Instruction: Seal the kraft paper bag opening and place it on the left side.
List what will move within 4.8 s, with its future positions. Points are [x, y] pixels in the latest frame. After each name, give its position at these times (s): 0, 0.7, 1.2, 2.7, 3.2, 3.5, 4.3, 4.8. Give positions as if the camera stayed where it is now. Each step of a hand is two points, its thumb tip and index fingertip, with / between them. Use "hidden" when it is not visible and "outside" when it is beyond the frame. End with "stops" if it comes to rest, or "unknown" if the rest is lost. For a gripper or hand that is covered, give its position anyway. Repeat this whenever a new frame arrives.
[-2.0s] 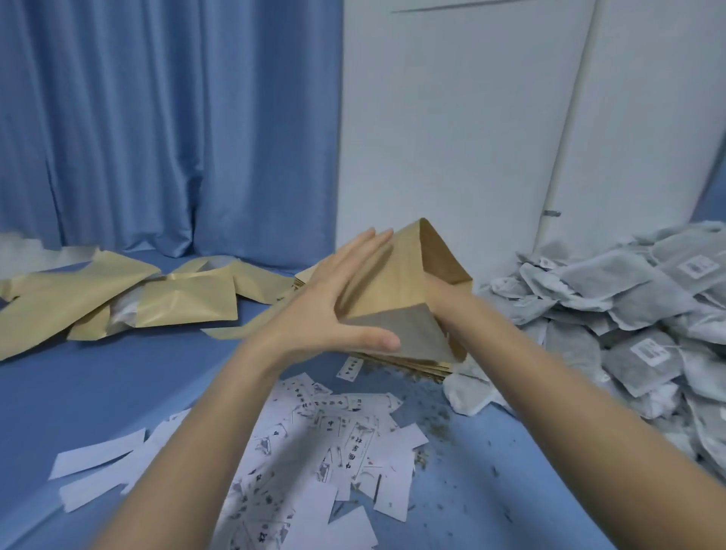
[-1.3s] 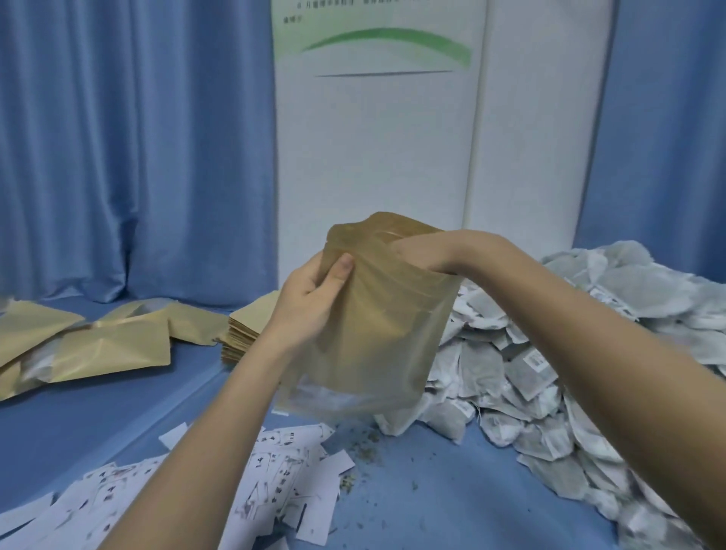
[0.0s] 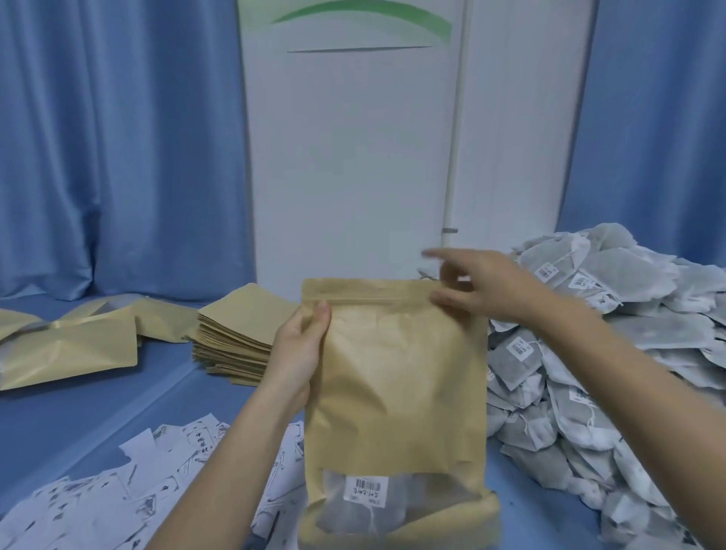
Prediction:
kraft paper bag: [395, 408] [408, 413] [398, 399] [385, 390] [387, 381] [370, 371] outside outside
kraft paper bag: [252, 312] [252, 312] [252, 312] [252, 312] [252, 312] [252, 312] [252, 312] [274, 322]
left hand: [329, 298]/[342, 316] [352, 291]/[357, 301] [338, 282]/[330, 315] [353, 294]/[347, 290] [365, 380]/[350, 355] [338, 351]/[343, 356] [132, 317]/[153, 325] [217, 351]/[217, 358]
right hand: [423, 297]/[413, 253] [348, 297]/[371, 297] [386, 300]/[427, 293] [422, 306]/[441, 303] [442, 347]/[440, 333] [420, 386]/[413, 381] [156, 298]/[154, 318] [259, 354]/[285, 337]

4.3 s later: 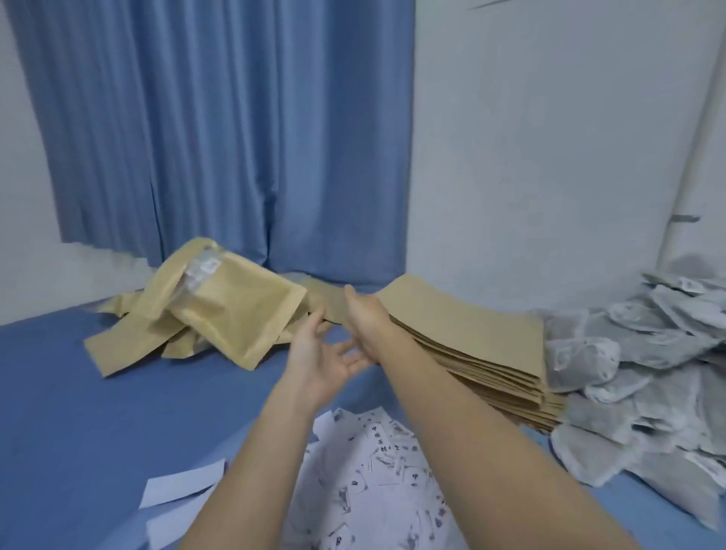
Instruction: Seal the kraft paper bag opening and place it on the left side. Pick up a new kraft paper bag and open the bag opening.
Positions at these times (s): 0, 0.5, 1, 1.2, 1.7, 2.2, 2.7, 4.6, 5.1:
kraft paper bag: [465, 323] [456, 322] [441, 343] [416, 302] [552, 376] [578, 504] [586, 540] hidden [664, 500]
left hand: [333, 304]/[345, 312] [397, 347]/[391, 352] [442, 337]/[453, 356] [430, 340]/[428, 342] [418, 422]/[489, 346] [683, 501]/[602, 383] [596, 382]/[583, 395] unknown
right hand: [346, 285]/[341, 304] [430, 353]/[454, 337] [449, 376]/[440, 371] [467, 377]/[451, 354] [685, 314]/[633, 330] [600, 411]/[598, 415] [601, 425]/[598, 436] unknown

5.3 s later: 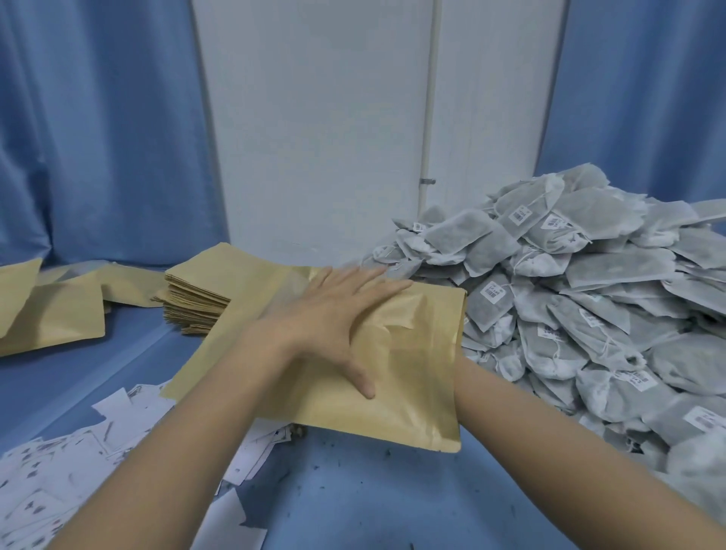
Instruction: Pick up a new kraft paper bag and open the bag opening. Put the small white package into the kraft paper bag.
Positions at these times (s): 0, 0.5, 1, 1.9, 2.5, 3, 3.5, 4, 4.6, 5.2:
kraft paper bag: [329, 357] [348, 363] [347, 355] [374, 358] [369, 362] [367, 359] [369, 372] [360, 375] [371, 379] [340, 360]
small white sachet: [552, 350] [552, 350] [552, 350] [552, 350] [533, 327] [495, 308] hidden hidden hidden hidden
left hand: [375, 396]/[415, 280] [390, 370]/[394, 297] [389, 357]/[392, 301] [411, 364]/[423, 304] [412, 367]/[421, 308] [409, 355]/[411, 293] [418, 361]/[428, 309] [405, 369]/[421, 318] [414, 373]/[426, 315] [387, 361]/[399, 303]
right hand: [415, 346]/[407, 330] [427, 324]/[416, 312] [479, 299]/[503, 284] [432, 346]/[422, 345] [526, 310]/[529, 301] [528, 295]/[524, 287] [457, 321]/[456, 337] [494, 322]/[489, 307] [435, 337]/[429, 341] [440, 339]/[455, 336]

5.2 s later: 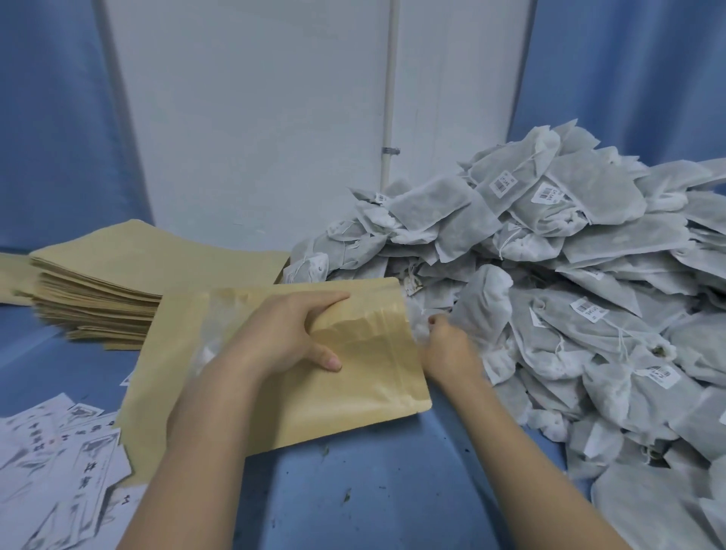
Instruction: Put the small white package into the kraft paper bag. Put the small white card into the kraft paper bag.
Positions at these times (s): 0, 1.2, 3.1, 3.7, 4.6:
kraft paper bag: [278, 369] [308, 384] outside outside outside
small white sachet: [482, 304] [478, 319] hidden hidden hidden
left hand: [343, 366]/[358, 288] [375, 382]/[393, 306] [44, 459]/[102, 324] [26, 459]/[65, 369] [66, 405]/[107, 352]
right hand: [411, 332]/[428, 327] [481, 302]/[492, 273] unknown

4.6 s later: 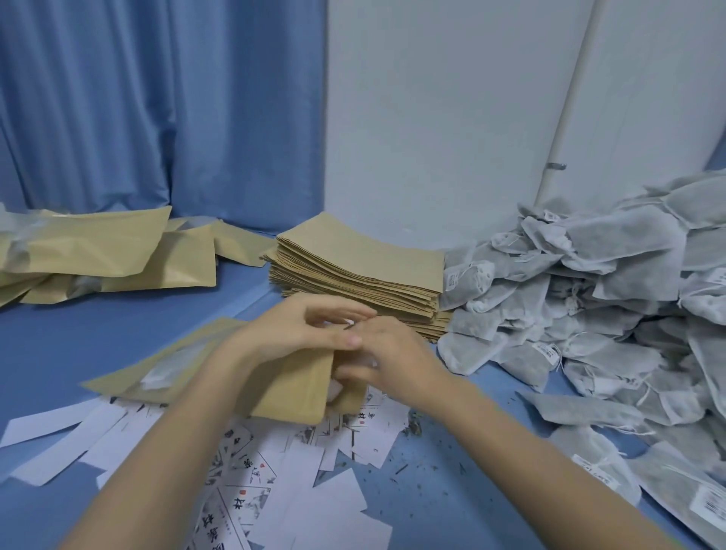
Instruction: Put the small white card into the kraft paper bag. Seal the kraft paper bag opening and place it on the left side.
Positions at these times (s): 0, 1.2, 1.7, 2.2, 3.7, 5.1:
kraft paper bag: [244, 372] [332, 261] [430, 232] [508, 279] [543, 330] [535, 322]
left hand: [358, 343]/[374, 313] [349, 230]/[370, 213] [447, 86]/[447, 129] [507, 120]/[519, 153] [481, 155]/[475, 175] [487, 161]/[470, 194]
right hand: [335, 369]/[333, 346] [358, 202]/[373, 179] [482, 182]/[502, 199] [542, 190]/[554, 198] [507, 167]/[533, 175] [550, 186]/[595, 184]

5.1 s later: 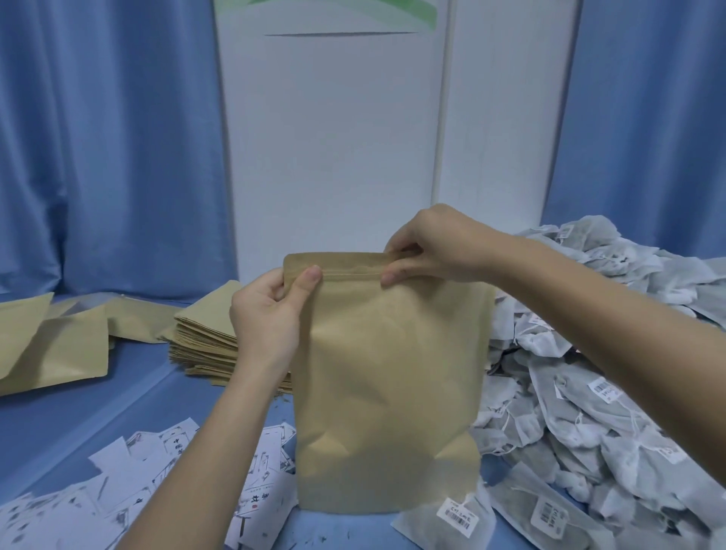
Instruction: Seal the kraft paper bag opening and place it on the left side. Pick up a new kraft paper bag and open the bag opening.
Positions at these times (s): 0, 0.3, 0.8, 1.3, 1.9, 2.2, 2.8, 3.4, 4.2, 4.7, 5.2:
kraft paper bag: [388, 383] [386, 384] [385, 383] [375, 370] [142, 254] [26, 310] stops
kraft paper bag: [211, 311] [211, 311] [211, 311] [211, 311] [211, 311] [211, 311] [242, 321] [176, 263] [247, 432] [231, 462] [258, 460]
left hand: [320, 263]/[317, 285] [314, 267]/[316, 281] [311, 265]/[317, 276] [344, 364]/[339, 357] [140, 334]/[191, 322] [141, 327]/[160, 333] [218, 340]/[223, 350] [202, 345]/[201, 277] [293, 485]/[288, 387] [327, 357]/[312, 377] [318, 376]/[322, 391]
right hand: [371, 278]/[402, 275] [398, 276]/[416, 271] [425, 276]/[479, 267] [425, 395]/[420, 373] [186, 258]/[172, 278] [141, 302]/[135, 318] [260, 366]/[259, 348] [264, 301]/[248, 295] [330, 377]/[331, 378] [311, 388]/[305, 385] [336, 377]/[330, 410]

